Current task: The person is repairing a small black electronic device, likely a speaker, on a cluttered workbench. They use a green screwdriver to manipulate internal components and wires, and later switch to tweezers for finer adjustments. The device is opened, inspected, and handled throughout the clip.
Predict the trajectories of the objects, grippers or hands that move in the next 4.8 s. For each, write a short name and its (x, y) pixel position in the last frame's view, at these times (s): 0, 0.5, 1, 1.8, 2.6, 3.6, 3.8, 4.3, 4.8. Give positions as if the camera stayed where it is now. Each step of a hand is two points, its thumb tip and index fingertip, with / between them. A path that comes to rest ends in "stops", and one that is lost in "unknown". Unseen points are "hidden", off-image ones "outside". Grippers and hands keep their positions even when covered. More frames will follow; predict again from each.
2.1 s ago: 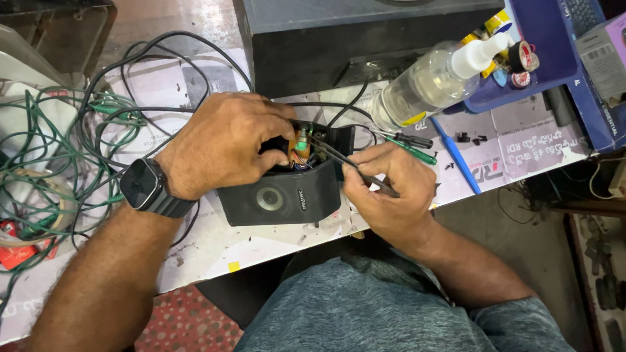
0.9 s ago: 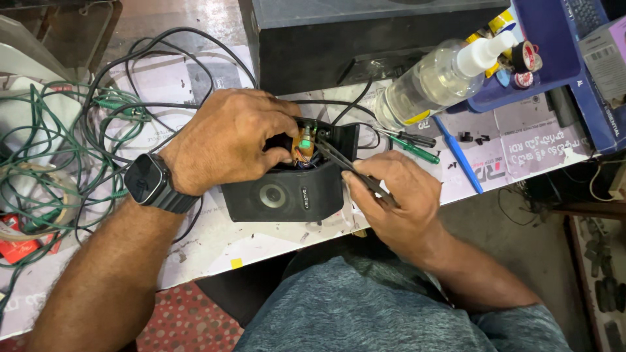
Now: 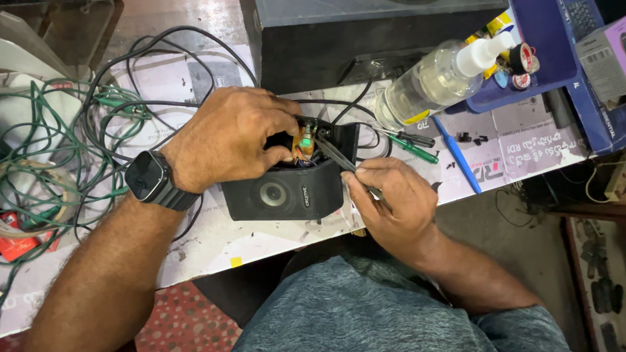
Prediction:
dark metal tweezers: (350, 168) (349, 168) (347, 166) (356, 161) (361, 157) (399, 159) (412, 155) (423, 146) (393, 148)
left hand: (283, 155)/(291, 130) (285, 156)/(293, 132) (285, 155)/(292, 131) (284, 158)/(291, 132) (289, 157)/(313, 127) (289, 163)/(298, 140) (289, 168)/(298, 143) (296, 173)/(302, 152) (295, 167)/(302, 150)
right hand: (346, 176)/(366, 176) (344, 176)/(365, 179) (342, 175)/(362, 179) (352, 161)/(365, 163) (357, 155)/(375, 162) (401, 169)/(417, 158) (417, 166)/(430, 154) (428, 152)/(438, 135) (394, 147)/(396, 151)

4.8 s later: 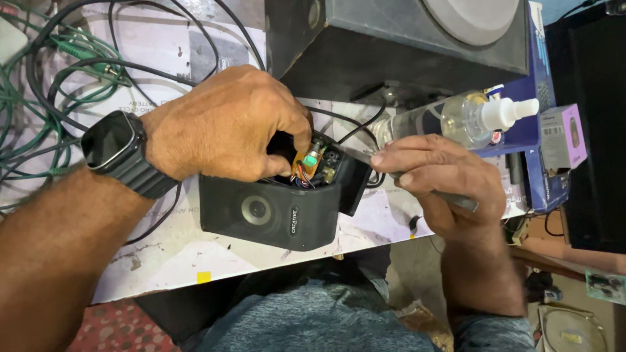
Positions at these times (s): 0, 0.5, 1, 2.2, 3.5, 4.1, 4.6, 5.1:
dark metal tweezers: (403, 174) (383, 168) (378, 171) (367, 193) (358, 193) (366, 193) (363, 190) (358, 196)
right hand: (401, 172)/(409, 178) (377, 169)/(390, 170) (381, 174)/(389, 179) (364, 197)/(387, 199) (354, 191)/(375, 202) (360, 194)/(386, 201) (356, 188)/(379, 196) (351, 197)/(375, 208)

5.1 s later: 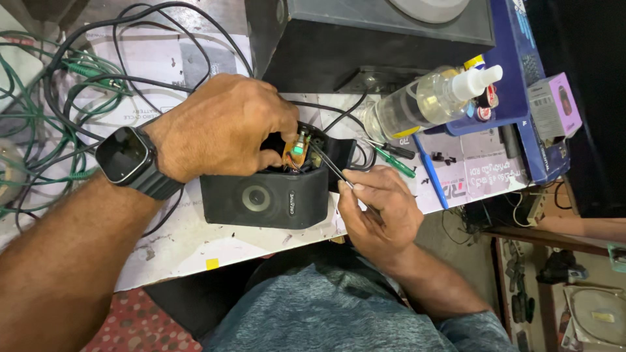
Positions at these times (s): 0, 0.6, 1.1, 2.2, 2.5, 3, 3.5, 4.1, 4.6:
dark metal tweezers: (346, 180) (347, 175) (355, 162) (354, 154) (349, 148) (346, 146) (345, 144) (347, 143) (348, 151)
right hand: (341, 183)/(361, 188) (340, 171)/(361, 179) (346, 161)/(364, 162) (354, 152)/(365, 149) (357, 149)/(355, 145) (354, 153)/(352, 145) (356, 148)/(352, 145) (356, 143)/(351, 144) (350, 157)/(349, 150)

